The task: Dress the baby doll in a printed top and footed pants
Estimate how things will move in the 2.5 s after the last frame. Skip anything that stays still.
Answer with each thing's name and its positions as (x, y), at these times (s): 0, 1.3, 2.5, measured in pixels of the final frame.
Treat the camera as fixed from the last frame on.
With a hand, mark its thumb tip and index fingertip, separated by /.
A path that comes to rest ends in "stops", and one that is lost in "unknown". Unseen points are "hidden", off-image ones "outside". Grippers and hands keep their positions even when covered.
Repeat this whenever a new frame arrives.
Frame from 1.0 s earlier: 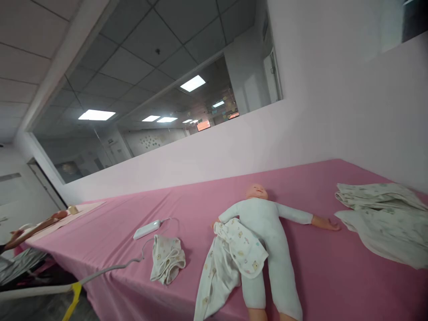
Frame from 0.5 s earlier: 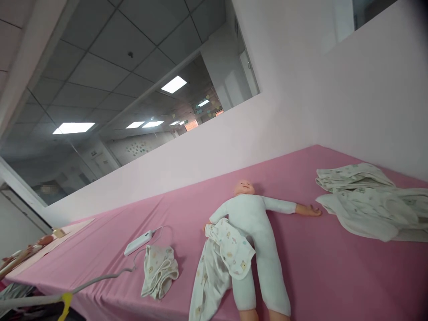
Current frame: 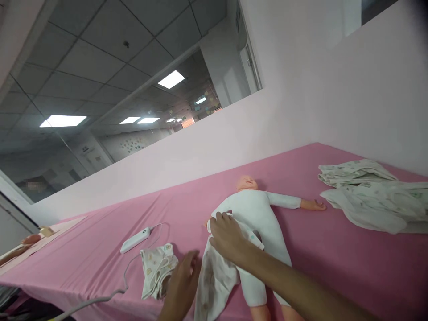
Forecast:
white printed baby top: (224, 257) (221, 263) (211, 233)
left hand: (198, 260)/(197, 254) (193, 252)/(195, 256) (168, 201)/(173, 200)
right hand: (218, 236)/(214, 231) (248, 250)/(246, 251) (214, 183)/(211, 178)

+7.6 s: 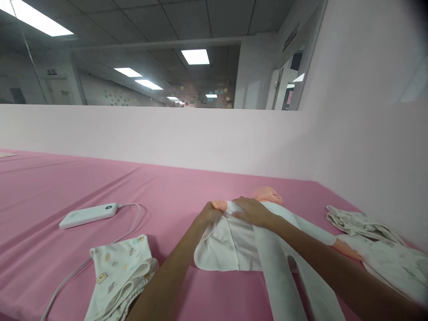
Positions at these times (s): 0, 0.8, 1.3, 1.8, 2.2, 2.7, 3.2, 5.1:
baby doll with white cloth body: (276, 233) (282, 231) (289, 232) (299, 232) (307, 233) (284, 229) (288, 229) (298, 237)
white printed baby top: (231, 243) (240, 234) (248, 230) (241, 233) (238, 224) (259, 215) (298, 237) hidden
left hand: (226, 215)/(227, 212) (244, 179)/(245, 175) (269, 200)/(273, 194) (251, 213)/(253, 211) (292, 204)/(289, 203) (320, 234)/(314, 219) (325, 222)/(311, 212) (350, 218)/(331, 218)

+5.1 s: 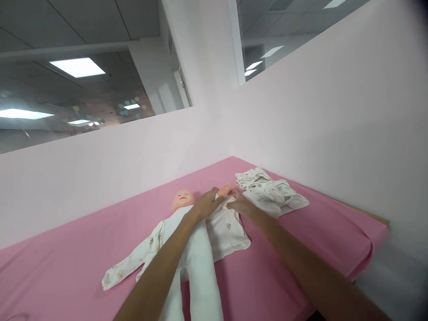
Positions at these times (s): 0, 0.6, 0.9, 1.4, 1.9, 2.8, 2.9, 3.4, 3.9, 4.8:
baby doll with white cloth body: (191, 241) (190, 241) (190, 242) (189, 243) (183, 249) stops
white printed baby top: hidden (227, 228) (226, 229) (219, 229) (207, 227) (180, 246) (179, 247) (177, 250) (168, 249) (174, 246)
left hand: (226, 196)/(221, 199) (230, 209)/(226, 206) (224, 204)/(222, 207) (187, 220)/(185, 212) (153, 244)/(153, 240) (175, 251)/(170, 254) (174, 238)/(171, 233) (162, 230)/(168, 227) (151, 225)/(157, 224) (172, 212)/(175, 214)

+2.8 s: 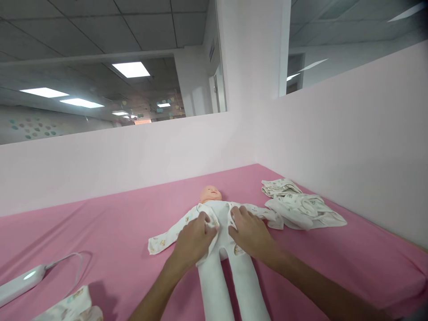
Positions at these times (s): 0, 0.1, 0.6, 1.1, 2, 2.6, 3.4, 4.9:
white printed baby top: (217, 225) (215, 226) (209, 230) (200, 229) (205, 227) stops
left hand: (216, 227)/(210, 228) (213, 217)/(209, 213) (198, 211)/(201, 210) (188, 205)/(191, 206) (206, 198)/(206, 201) (209, 200)/(212, 200) (210, 200)/(212, 201) (211, 201)/(208, 207)
right hand: (233, 224)/(232, 222) (233, 219)/(228, 212) (236, 208)/(232, 210) (228, 190)/(227, 196) (218, 198)/(216, 203) (219, 197)/(217, 202) (220, 197)/(217, 202) (217, 206)/(214, 213)

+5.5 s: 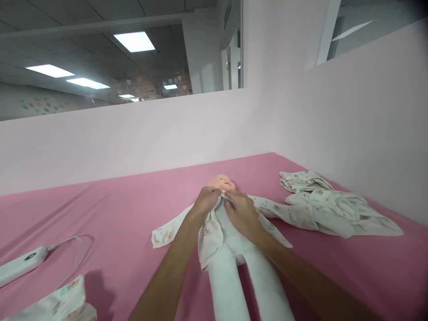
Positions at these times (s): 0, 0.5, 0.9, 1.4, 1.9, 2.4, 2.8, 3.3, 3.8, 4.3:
white printed baby top: (215, 225) (216, 220) (216, 222) (227, 211) (231, 208) (230, 208) stops
left hand: (224, 194)/(220, 199) (204, 209)/(208, 207) (213, 204)/(213, 209) (219, 206)/(221, 212) (225, 207)/(224, 214) (221, 212)/(226, 216) (227, 210)/(222, 217) (228, 203)/(222, 214) stops
right hand: (229, 201)/(223, 202) (242, 206)/(240, 208) (250, 208)/(241, 202) (241, 203)/(236, 206) (240, 203)/(232, 204) (238, 212)/(230, 210) (239, 216)/(226, 214) (239, 216)/(229, 204) stops

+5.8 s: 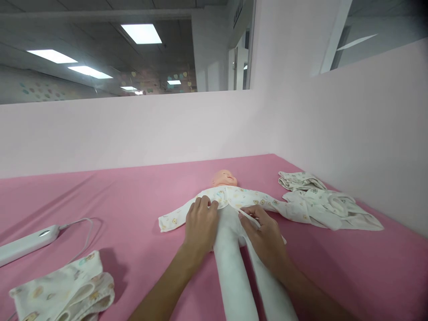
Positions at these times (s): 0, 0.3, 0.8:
left hand: (208, 213)/(215, 210) (217, 215)/(217, 218) (229, 218)/(233, 220)

